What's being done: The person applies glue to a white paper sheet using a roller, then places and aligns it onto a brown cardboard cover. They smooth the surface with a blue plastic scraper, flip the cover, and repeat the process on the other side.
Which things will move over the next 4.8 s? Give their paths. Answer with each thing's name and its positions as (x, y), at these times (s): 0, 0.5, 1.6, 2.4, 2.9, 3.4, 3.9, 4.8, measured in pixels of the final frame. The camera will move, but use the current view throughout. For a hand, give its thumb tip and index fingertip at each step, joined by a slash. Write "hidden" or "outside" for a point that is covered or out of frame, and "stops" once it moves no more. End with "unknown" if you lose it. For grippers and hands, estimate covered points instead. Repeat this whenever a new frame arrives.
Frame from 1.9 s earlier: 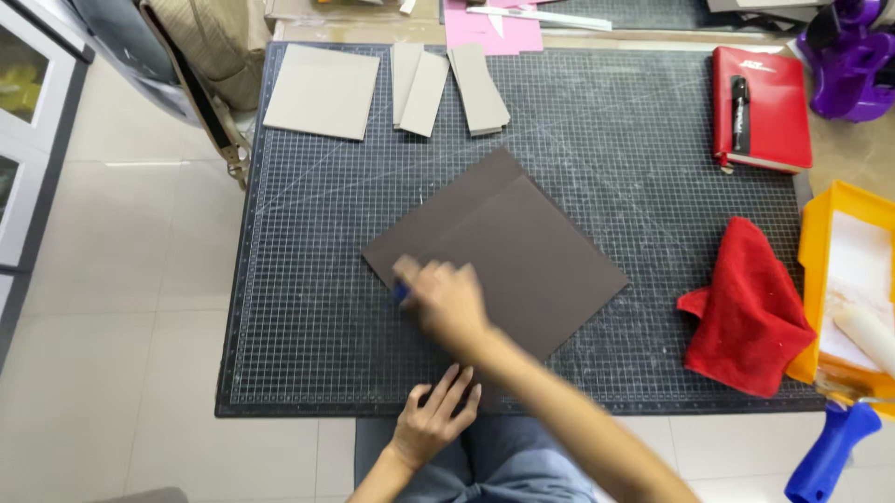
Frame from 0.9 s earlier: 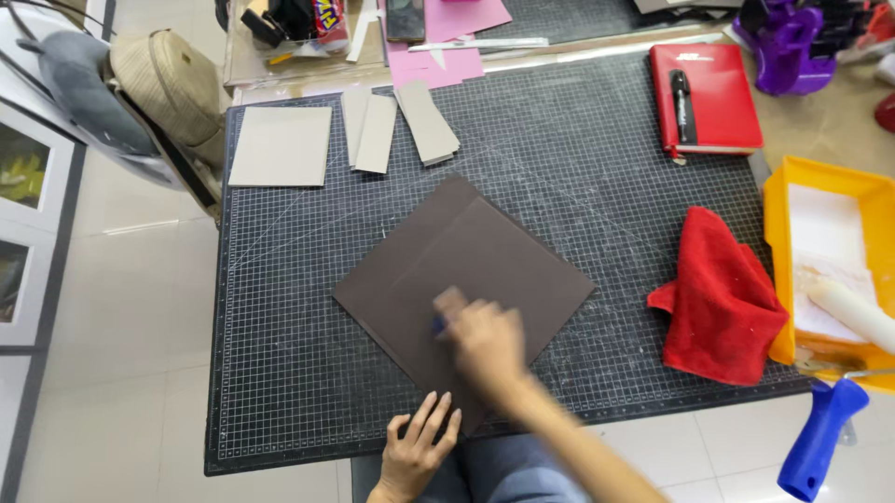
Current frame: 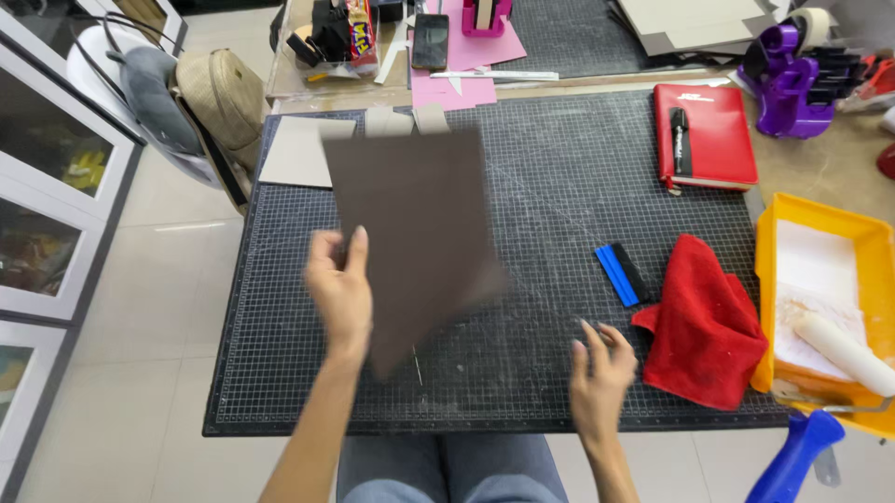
brown cover sheet with grey board backing: (411, 238) (449, 295) (444, 287) stops
glue roller with blue handle: (825, 409) (825, 409) (825, 409) (825, 409) (825, 409) (825, 409) (846, 404) (877, 306)
narrow grey cardboard strip: hidden hidden (436, 136) (467, 301) stops
left hand: (363, 236)/(363, 247) (499, 384)/(490, 374) (447, 163)/(421, 154) (445, 353)/(414, 312) (455, 362)/(437, 319) (454, 360)/(450, 324) (455, 356)/(452, 319) (448, 363)/(456, 336)
right hand: (578, 346)/(587, 327) (582, 361)/(588, 345) (592, 353)/(601, 339) (481, 338)/(487, 315) (482, 341)/(485, 314) (493, 356)/(500, 322) (783, 464)/(875, 436) (875, 371)/(880, 345)

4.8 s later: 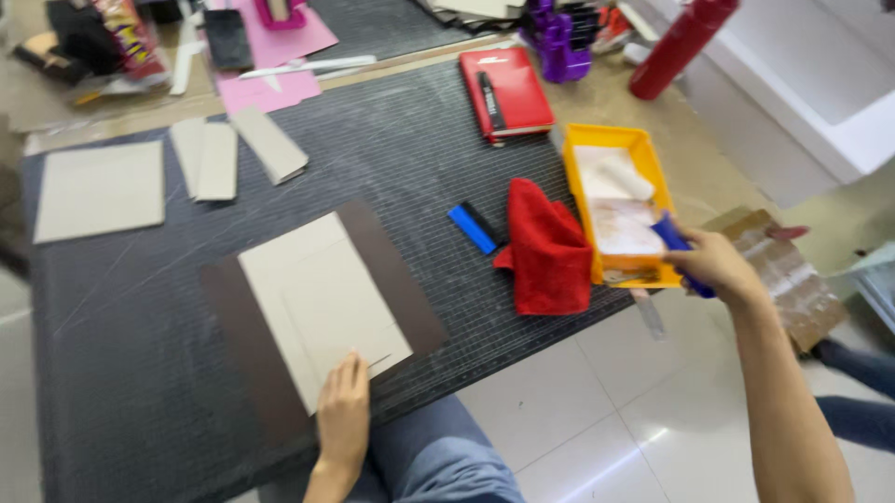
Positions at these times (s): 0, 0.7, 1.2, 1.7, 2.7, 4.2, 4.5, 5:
glue roller with blue handle: (657, 217) (410, 334) (384, 294) (433, 364) (401, 325) (411, 386) (402, 374) (410, 412)
left hand: (357, 385)/(357, 355) (409, 400)/(378, 367) (411, 408)/(380, 372) (416, 410)/(381, 367) (414, 413)/(383, 373) (337, 287)/(351, 291) (334, 285)/(349, 289) (330, 299)/(343, 298)
right hand: (668, 263)/(666, 244) (397, 416)/(385, 363) (383, 389)/(366, 335) (411, 435)/(391, 372) (396, 414)/(377, 344) (422, 474)/(397, 414) (420, 475)/(401, 416) outside/(406, 440)

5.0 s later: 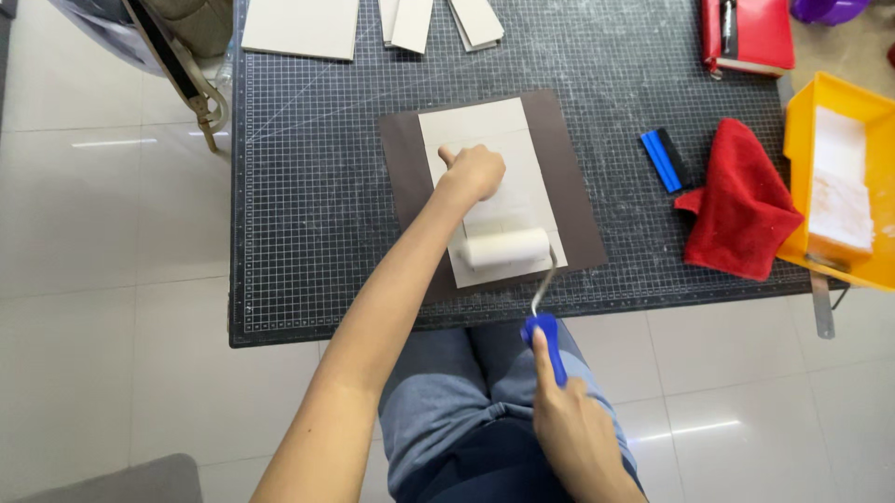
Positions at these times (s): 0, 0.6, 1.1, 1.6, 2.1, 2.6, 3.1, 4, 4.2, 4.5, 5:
glue roller with blue handle: (536, 313) (518, 223) (520, 223) (548, 324) (829, 252) (804, 252) stops
narrow grey cardboard strip: (519, 207) (519, 207) (519, 207) (519, 207) (519, 207) (517, 201) (552, 182) (582, 199) (586, 185) (589, 147) (571, 149)
left hand: (475, 185)/(485, 188) (453, 192)/(462, 170) (493, 295)/(503, 272) (487, 203)/(491, 204) (465, 254)/(483, 222) (468, 263)/(481, 233) (529, 243)/(533, 242) (498, 213)/(527, 180) (505, 187)/(544, 152) (515, 170)/(522, 128) (506, 172)/(528, 135)
right hand: (547, 399)/(542, 335) (528, 300)/(525, 249) (531, 300)/(530, 246) (580, 402)/(578, 340) (815, 267)/(835, 259) (535, 209)/(527, 204) (553, 206)/(542, 208) (600, 266)/(604, 230) (588, 252)/(596, 216) (569, 221)/(592, 196) (554, 214)/(577, 187)

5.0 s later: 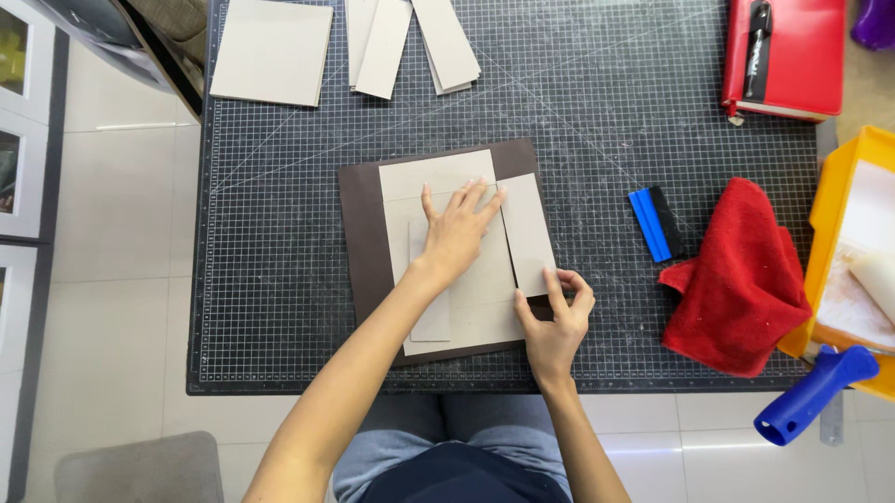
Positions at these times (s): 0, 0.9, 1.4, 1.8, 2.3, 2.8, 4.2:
left hand: (477, 230)/(502, 191) (476, 232)/(500, 194) (475, 233)/(500, 196) (478, 225)/(500, 194) (506, 201)/(502, 182) (506, 202)/(503, 183) (386, 236)/(371, 210)
right hand: (516, 295)/(544, 268) (517, 297)/(541, 271) (526, 294)/(541, 275) (524, 294)/(536, 277) (525, 293)/(536, 275) (527, 293)/(537, 275) (500, 301)/(492, 216)

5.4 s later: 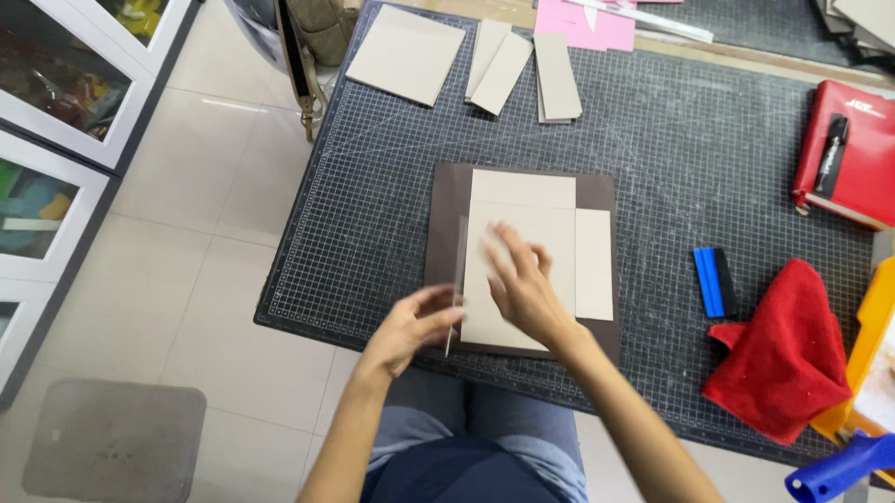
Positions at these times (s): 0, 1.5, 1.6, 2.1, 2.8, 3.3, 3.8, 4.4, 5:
brown cover sheet with grey board backing: (520, 260) (520, 260) (520, 260) (520, 260) (520, 260) (520, 260) (520, 260) (523, 266) (500, 276)
blue plastic scraper: (715, 282) (715, 282) (715, 282) (715, 282) (715, 282) (715, 282) (715, 282) (715, 282) (704, 260)
narrow grey cardboard strip: (593, 264) (593, 264) (593, 264) (593, 264) (593, 264) (593, 264) (593, 264) (606, 286) hidden
narrow grey cardboard strip: (456, 286) (452, 228) (452, 230) (459, 224) (472, 202) (472, 202) (472, 202) (463, 254) hidden
left hand: (457, 311)/(456, 288) (468, 266)/(436, 237) (469, 269)/(437, 238) (467, 288)/(441, 252) (474, 252)/(467, 244) (496, 243)/(463, 194) (499, 229)/(489, 180) (500, 331)/(519, 318) (524, 200)/(533, 153)
right hand: (496, 283)/(474, 251) (463, 236)/(469, 210) (466, 234)/(469, 209) (468, 233)/(471, 208) (564, 236)/(567, 212) (552, 246)/(576, 208) (631, 230)/(664, 215) (633, 332)/(650, 299) (691, 277)/(720, 248)

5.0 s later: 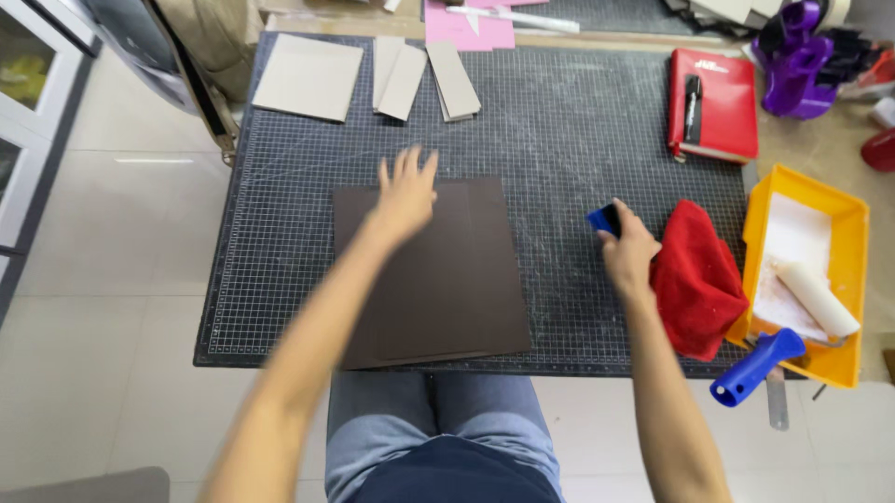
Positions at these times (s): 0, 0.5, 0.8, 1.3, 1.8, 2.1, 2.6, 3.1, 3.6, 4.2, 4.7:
blue plastic scraper: (606, 222) (474, 216) (471, 252) (488, 223) (526, 312) (497, 273) (497, 204) (479, 203) (540, 326) (511, 322) (498, 273)
left hand: (438, 196)/(436, 151) (454, 253)/(443, 219) (455, 250)/(442, 217) (475, 268)/(463, 224) (485, 270)/(473, 224) (481, 261)/(470, 220) (480, 263)/(470, 223) (477, 263)/(469, 222) (466, 258)/(453, 222) stops
right hand: (598, 239)/(615, 208) (481, 243)/(475, 212) (486, 259)/(474, 229) (496, 231)/(495, 200) (521, 314)/(531, 281) (501, 284)/(497, 256) (498, 212)/(488, 189) (481, 210)/(468, 191) (540, 333)/(517, 310) (524, 350)/(499, 324) (497, 292)/(505, 260)

